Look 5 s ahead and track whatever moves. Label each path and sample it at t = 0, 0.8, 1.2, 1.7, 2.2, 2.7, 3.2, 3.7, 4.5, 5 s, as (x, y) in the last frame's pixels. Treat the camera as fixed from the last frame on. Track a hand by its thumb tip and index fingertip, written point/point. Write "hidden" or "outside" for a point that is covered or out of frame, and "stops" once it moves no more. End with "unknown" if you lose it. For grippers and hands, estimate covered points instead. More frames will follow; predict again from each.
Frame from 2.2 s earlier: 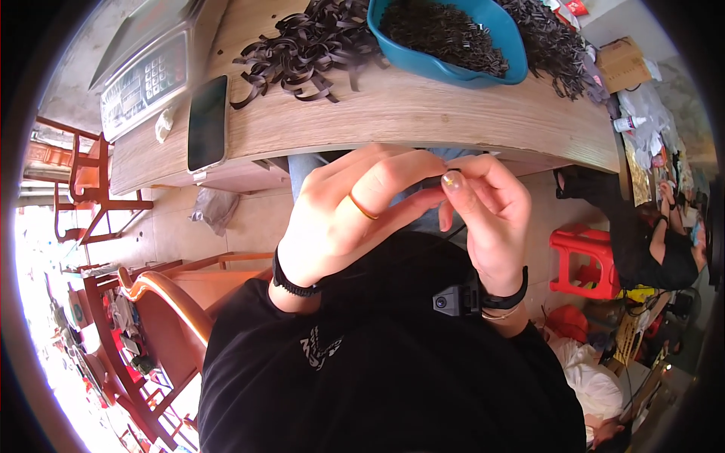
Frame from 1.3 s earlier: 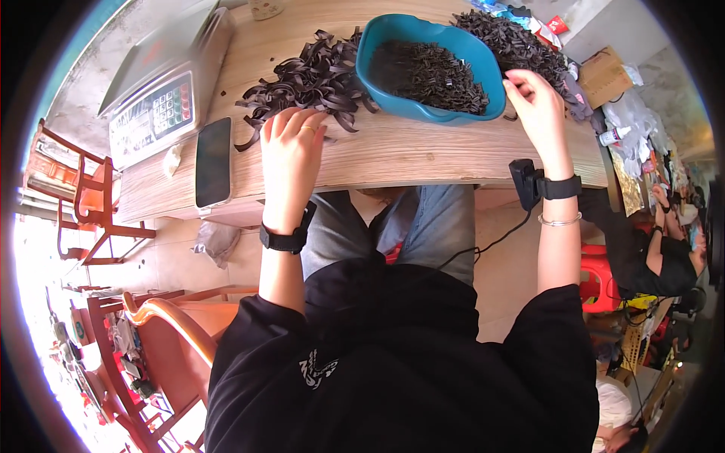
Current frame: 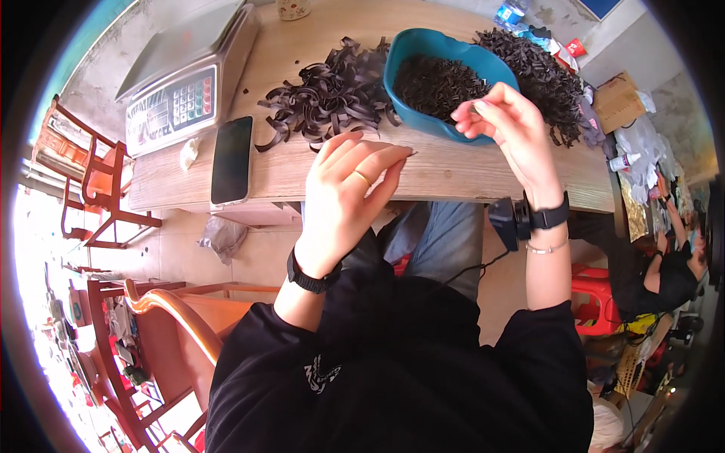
dark ribbon strip: (412, 153) (449, 237) (454, 233) (464, 232) (445, 209) (432, 207) (447, 229) (444, 233) (437, 237) (433, 239)
small black buckle: (472, 109) (460, 248) (457, 235) (452, 232) (453, 220) (440, 214) (452, 230) (447, 234) (439, 239) (435, 240)
left hand: (392, 164)/(403, 152) (426, 243)/(435, 228) (425, 244)/(437, 227) (429, 245)/(437, 228) (437, 235)/(439, 219) (420, 219)/(415, 207) (420, 229)/(422, 224) (420, 253)/(429, 230) (417, 262)/(425, 238) (409, 262)/(421, 241)
right hand: (478, 105)/(482, 115) (443, 263)/(461, 231) (442, 251)/(460, 222) (445, 245)/(458, 217) (450, 236)/(461, 208) (438, 228)/(457, 206) (443, 243)/(463, 216) (445, 244)/(459, 221) (449, 243)/(444, 225) (443, 243)/(437, 231)

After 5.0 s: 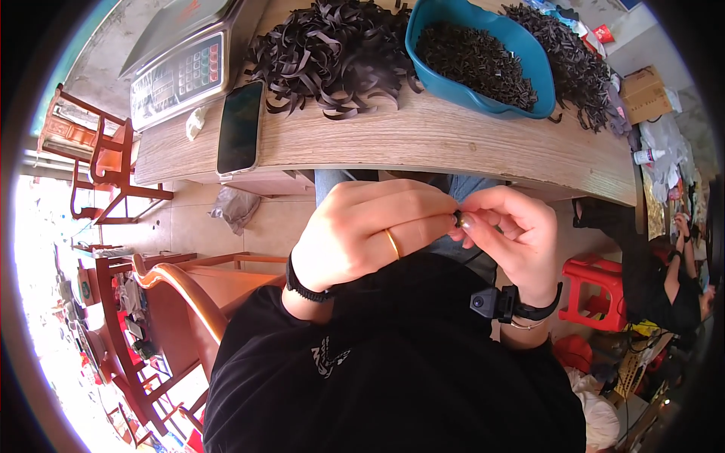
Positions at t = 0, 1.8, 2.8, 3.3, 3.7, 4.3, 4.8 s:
dark ribbon strip: (457, 216) (439, 207) (448, 181) (563, 101) hidden hidden hidden
left hand: (429, 241)/(444, 218) (429, 212)/(439, 189) (436, 191)/(435, 169) (356, 122)/(354, 107) (349, 125)/(342, 117) (331, 125)/(338, 112) (335, 113)/(334, 108)
right hand: (467, 221)/(461, 208) (457, 208)/(444, 191) (463, 187)/(461, 189) (570, 101)/(574, 106) (458, 80)/(456, 75) (455, 72)/(461, 71) (474, 58)/(473, 60)

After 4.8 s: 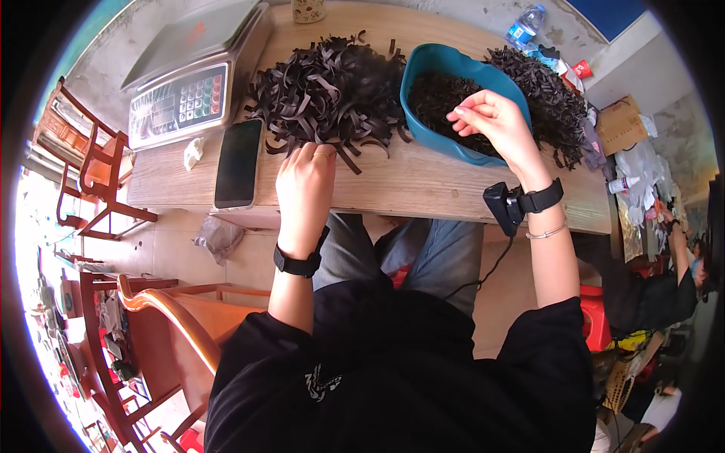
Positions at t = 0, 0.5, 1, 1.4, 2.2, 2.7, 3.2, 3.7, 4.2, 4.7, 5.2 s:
dark ribbon strip: hidden (436, 205) (464, 257) (466, 263) (461, 266) (463, 254) (470, 249) (442, 227) (450, 242) (443, 252) (443, 251)
small black buckle: hidden (475, 194) (471, 259) (476, 265) (466, 269) (457, 254) (457, 246) (455, 245) (453, 244) (446, 254) (445, 252)
left hand: (330, 156)/(329, 151) (411, 220)/(421, 203) (448, 277)/(452, 257) (445, 278)/(447, 261) (440, 287)/(452, 266) (438, 279)/(447, 258) (426, 254)/(434, 238) (426, 239)/(425, 231) (428, 246)/(432, 239) (427, 273)/(424, 253) (418, 283)/(431, 254)
right hand: (462, 109)/(460, 110) (476, 201)/(486, 195) (451, 278)/(485, 263) (460, 281)/(483, 258) (452, 285)/(483, 255) (447, 274)/(477, 241) (458, 263)/(487, 232) (445, 250)/(468, 222) (448, 260)/(479, 233) (443, 271)/(470, 245) (455, 257)/(464, 234)

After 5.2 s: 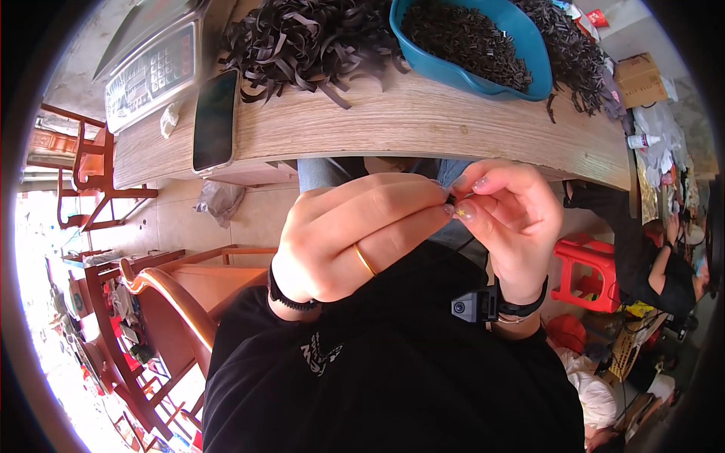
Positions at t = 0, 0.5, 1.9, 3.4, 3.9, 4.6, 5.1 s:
dark ribbon strip: hidden hidden hidden (349, 106) (375, 104) (388, 109) (421, 137)
left hand: (419, 241)/(433, 204) (419, 251)/(430, 215) (418, 203)/(426, 181) (343, 114)/(344, 104) (362, 113)/(369, 105) (372, 118)/(378, 109) (398, 142)/(407, 130)
right hand: (465, 208)/(476, 179) (466, 213)/(467, 180) (477, 206)/(489, 186) (562, 83)/(568, 79) (470, 63)/(464, 52) (478, 40)/(480, 43) (523, 100)/(499, 88)

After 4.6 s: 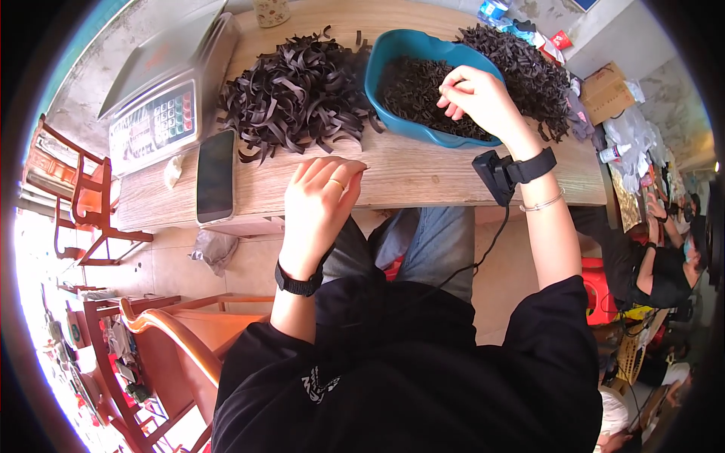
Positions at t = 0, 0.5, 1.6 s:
dark ribbon strip: (366, 168) (393, 193) (426, 241)
small black buckle: hidden (467, 146) (433, 243)
left hand: (353, 176)/(357, 168) (375, 198)/(380, 188) (399, 260)/(413, 239)
right hand: (443, 92)/(445, 94) (476, 150)/(456, 142) (414, 266)/(434, 235)

